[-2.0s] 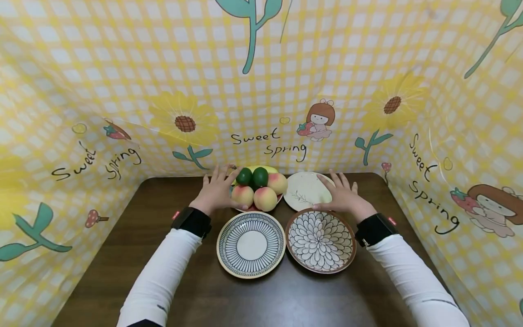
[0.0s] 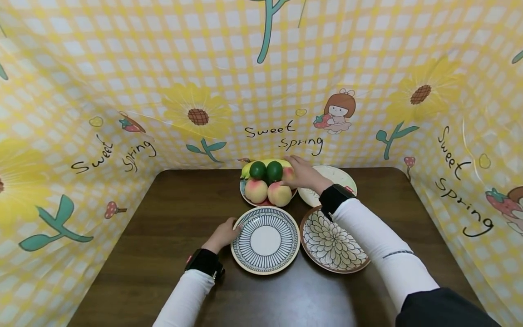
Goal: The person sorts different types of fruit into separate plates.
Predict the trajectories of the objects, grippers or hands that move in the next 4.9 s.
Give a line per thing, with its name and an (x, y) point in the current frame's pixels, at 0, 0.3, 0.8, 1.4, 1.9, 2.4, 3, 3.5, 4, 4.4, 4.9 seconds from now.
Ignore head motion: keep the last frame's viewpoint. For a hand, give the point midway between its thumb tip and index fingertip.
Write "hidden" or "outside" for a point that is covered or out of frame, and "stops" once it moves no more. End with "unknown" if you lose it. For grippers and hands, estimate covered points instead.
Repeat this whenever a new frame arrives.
dark green avocado: (275, 171) (275, 171) (272, 170) (270, 173) (271, 171) (274, 168) (277, 169) (273, 185) (263, 215) (262, 231) (264, 235)
right hand: (274, 169) (267, 166) (260, 167) (259, 171) (261, 171) (264, 167) (267, 168) (260, 184) (251, 216) (251, 232) (252, 238)

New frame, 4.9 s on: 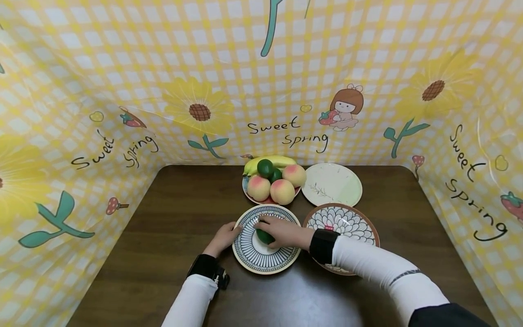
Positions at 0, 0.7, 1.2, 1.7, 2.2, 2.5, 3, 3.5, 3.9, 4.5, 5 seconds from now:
dark green avocado: (265, 168) (265, 168) (265, 168) (265, 168) (264, 167) (264, 168) (263, 167) (266, 166) (269, 167) (271, 184) (273, 208)
right hand: (254, 237) (254, 236) (245, 204) (244, 166) (253, 167) (253, 167) (252, 167) (255, 165) (257, 165) (259, 183) (261, 208)

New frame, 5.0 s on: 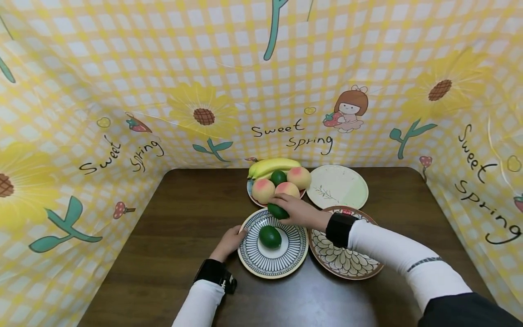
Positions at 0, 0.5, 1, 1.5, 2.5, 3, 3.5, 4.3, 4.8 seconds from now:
dark green avocado: (278, 211) (282, 227) (283, 234) (286, 234) (289, 226) (290, 232) stops
right hand: (266, 211) (269, 228) (271, 234) (273, 235) (273, 220) (270, 205) (272, 177) (265, 176) (266, 179)

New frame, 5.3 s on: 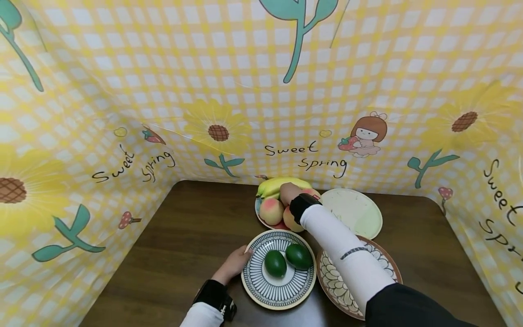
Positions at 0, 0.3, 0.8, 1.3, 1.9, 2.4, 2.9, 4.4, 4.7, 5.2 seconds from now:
dark green avocado: (281, 197) (281, 196) (281, 195) (284, 188) (279, 178) (281, 183) (293, 219) (287, 281) (292, 282) (292, 282)
right hand: (278, 199) (277, 199) (279, 197) (276, 188) (266, 177) (269, 180) (280, 219) (279, 279) (307, 264) (397, 273)

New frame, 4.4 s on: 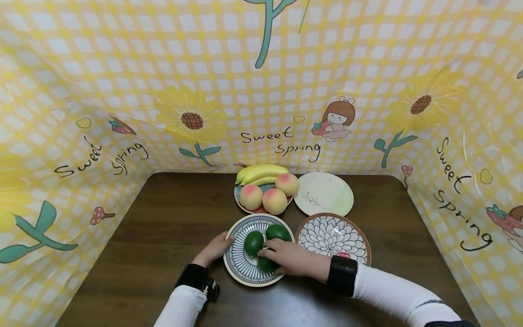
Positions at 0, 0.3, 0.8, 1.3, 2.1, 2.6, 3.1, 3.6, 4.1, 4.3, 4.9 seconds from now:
yellow-pink peach: (251, 197) (251, 197) (251, 197) (251, 197) (251, 197) (251, 197) (253, 196) (255, 197) (254, 197) (253, 195) (266, 190)
left hand: (227, 236) (227, 234) (227, 233) (227, 233) (222, 228) (228, 190) (250, 191) (256, 196) (255, 197) (253, 195) (267, 188)
right hand: (260, 262) (285, 245) (366, 246) (352, 253) stops

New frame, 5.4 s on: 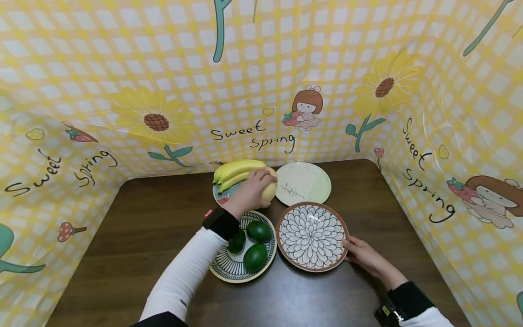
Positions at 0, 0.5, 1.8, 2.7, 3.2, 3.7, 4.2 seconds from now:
yellow-pink peach: (266, 189) (301, 207) (329, 233) (328, 230) stops
left hand: (265, 192) (298, 209) (327, 231) (329, 229) (288, 192) (254, 187) (254, 192)

